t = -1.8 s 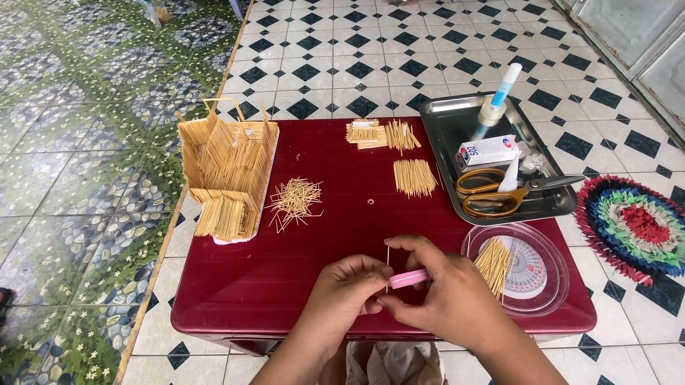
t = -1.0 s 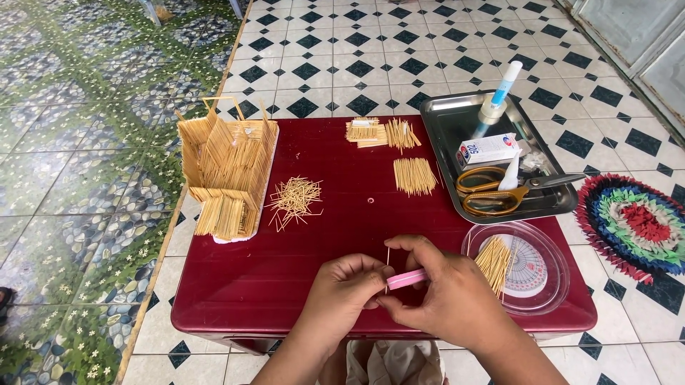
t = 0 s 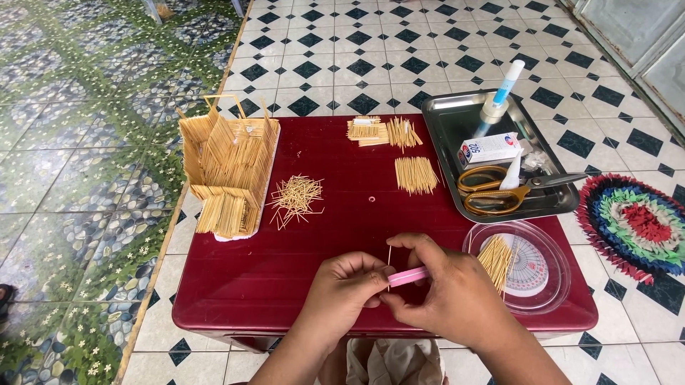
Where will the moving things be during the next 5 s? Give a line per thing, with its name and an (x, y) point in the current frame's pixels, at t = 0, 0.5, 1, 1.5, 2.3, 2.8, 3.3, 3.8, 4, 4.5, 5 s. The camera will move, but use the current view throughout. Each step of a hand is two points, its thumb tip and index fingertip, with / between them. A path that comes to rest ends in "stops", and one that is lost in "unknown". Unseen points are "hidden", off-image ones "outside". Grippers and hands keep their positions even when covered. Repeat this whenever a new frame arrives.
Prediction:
pink nail buffer: (408, 276) (408, 277) (409, 277) (408, 277) (417, 268) (499, 229) (514, 250) (519, 251) (515, 254) (496, 234) (429, 248)
wooden toothpick: (389, 267) (389, 267) (389, 267) (389, 267) (349, 255) (346, 256) hidden hidden hidden (346, 249) (346, 249)
wooden toothpick: hidden hidden hidden hidden hidden hidden hidden hidden hidden (470, 267) (391, 260)
left hand: (392, 273)/(391, 279) (389, 275)/(395, 275) (391, 279)/(392, 274) (387, 283)/(393, 273) (353, 263)/(350, 258) (351, 262)/(346, 260) (378, 265)/(376, 269) (380, 267)/(377, 271) (380, 268)/(378, 273) (399, 273)/(399, 269) (394, 272)/(395, 259)
right hand: (392, 299)/(393, 244) (389, 300)/(390, 244) (390, 299)/(391, 241) (389, 297)/(392, 243) (394, 286)/(401, 228) (489, 243)/(487, 221) (492, 262)/(525, 272) (494, 252)/(532, 277) (498, 264)/(530, 280) (468, 245)/(471, 259) (419, 245)/(403, 259)

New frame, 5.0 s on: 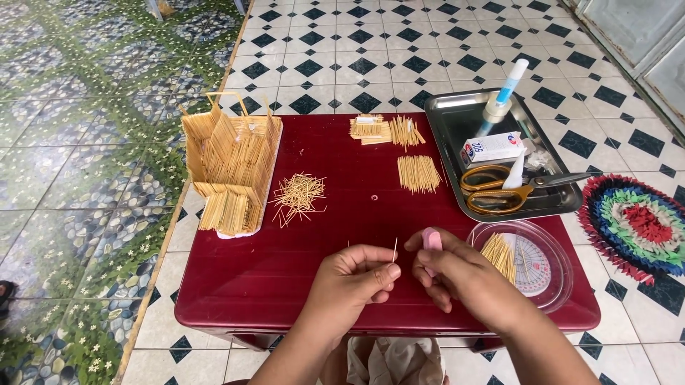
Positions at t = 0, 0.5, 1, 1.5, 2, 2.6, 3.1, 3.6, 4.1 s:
pink nail buffer: (432, 246) (413, 263) (415, 250) (420, 243) (435, 229) (409, 261) (423, 241) (422, 244) (425, 246)
wooden toothpick: (394, 258) (401, 260) (396, 267) (395, 265) (398, 264) (389, 263) (396, 272) stops
left hand: (397, 270)/(398, 258) (401, 274)/(400, 272) (397, 271)/(402, 271) (393, 268)/(405, 273) (401, 273)/(402, 275) (394, 262)/(398, 268) (401, 273)/(403, 275) stops
right hand: (422, 243)/(406, 257) (410, 271)/(395, 274) (406, 257)/(396, 266) (413, 249)/(408, 267) (427, 235)/(425, 251) (407, 267)/(409, 285) (415, 246)/(421, 269) (409, 249)/(416, 270) (417, 248)/(419, 273)

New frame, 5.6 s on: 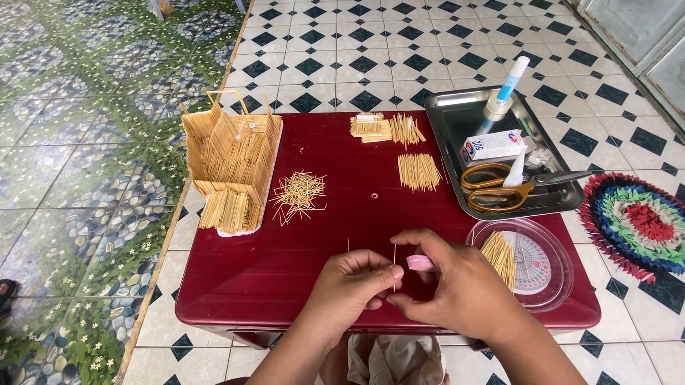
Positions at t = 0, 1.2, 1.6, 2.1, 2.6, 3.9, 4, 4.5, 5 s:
pink nail buffer: (422, 263) (424, 259) (421, 260) (421, 260) (420, 262) (462, 234) (476, 228) (506, 242) (511, 242)
wooden toothpick: (394, 267) (399, 264) (396, 265) (396, 265) (396, 265) (344, 250) (345, 249) hidden hidden
left hand: (401, 270)/(397, 275) (399, 267)/(396, 274) (401, 270)/(401, 277) (402, 272)/(401, 275) (403, 271)/(398, 276) (345, 258)/(343, 256) (345, 259)/(345, 257) (362, 253)/(366, 251) (372, 256)/(375, 258)
right hand: (396, 300)/(395, 244) (398, 297)/(400, 239) (397, 299)/(398, 240) (403, 299)/(399, 240) (395, 298)/(397, 240) (438, 253)/(438, 212) (458, 242)/(453, 214) (481, 255)/(500, 261) (497, 247)/(510, 260)

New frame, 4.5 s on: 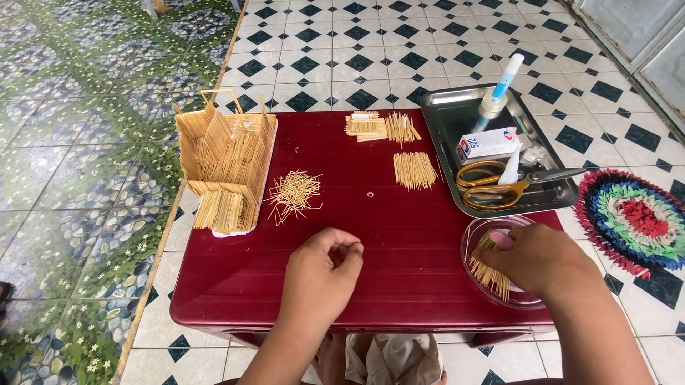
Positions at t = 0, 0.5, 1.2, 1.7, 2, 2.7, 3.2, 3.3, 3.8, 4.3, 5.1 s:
pink nail buffer: (502, 240) (507, 239) (485, 227) (416, 244) (412, 258) (409, 252) (412, 259) (409, 254) (415, 242) (426, 236) (408, 261)
wooden toothpick: hidden hidden (456, 257) (391, 253) (393, 254) (396, 259) (398, 258) (397, 261) (396, 261) (397, 261) (393, 270)
left hand: (358, 252)/(362, 250) (368, 255)/(371, 256) (394, 265)/(395, 258) (396, 267)/(396, 263) (398, 267)/(396, 268) (399, 270)/(398, 272) (402, 274)/(400, 274) (398, 274)/(401, 273) (397, 273)/(399, 277) (394, 268)/(395, 274) (403, 276)/(398, 276)
right hand: (477, 253)/(497, 258) (493, 245)/(506, 258) (460, 238)/(465, 254) (417, 247)/(409, 258) (414, 258)/(396, 257) (414, 256)/(405, 264) (407, 262)/(409, 279) (402, 258)/(396, 269) (408, 248)/(400, 250) (426, 240)/(410, 244) (400, 264)/(408, 281)

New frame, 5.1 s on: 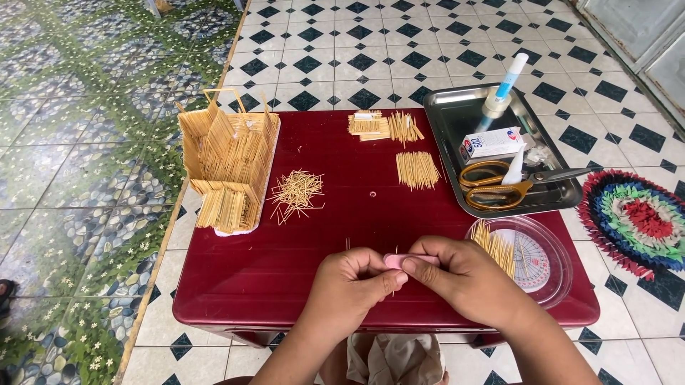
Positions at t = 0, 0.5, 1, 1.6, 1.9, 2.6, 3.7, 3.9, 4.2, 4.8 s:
pink nail buffer: (410, 261) (410, 259) (411, 255) (426, 224) (456, 232) (426, 268) stops
left hand: (405, 275)/(400, 276) (403, 274)/(400, 278) (399, 271)/(403, 272) stops
right hand: (402, 264)/(410, 281) (402, 263)/(399, 275) (403, 256)/(396, 267) (429, 231)/(418, 230) (452, 256)/(446, 234) (390, 304)/(392, 235) (395, 300)/(390, 242) stops

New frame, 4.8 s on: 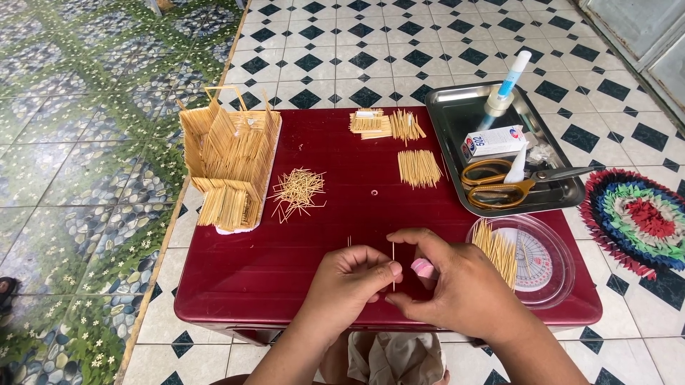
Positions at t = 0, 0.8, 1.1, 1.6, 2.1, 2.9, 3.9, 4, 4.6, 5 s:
pink nail buffer: (423, 267) (423, 268) (422, 268) (441, 259) (436, 260) (433, 262) stops
left hand: (399, 266)/(397, 272) (397, 266)/(398, 271) (397, 264)/(399, 268) (396, 267)/(403, 263) (397, 274)/(399, 271) (402, 281)/(386, 278) (399, 264)/(400, 267) (398, 265)/(400, 267) (397, 263)/(401, 265) (394, 259)/(396, 263)
right hand: (394, 299)/(392, 240) (395, 298)/(392, 239) (393, 300)/(393, 239) (408, 287)/(410, 225) (409, 280)/(405, 228) (410, 280)/(404, 229) (391, 306)/(396, 230) (391, 305)/(395, 234) (391, 304)/(397, 239) (396, 299)/(397, 233)

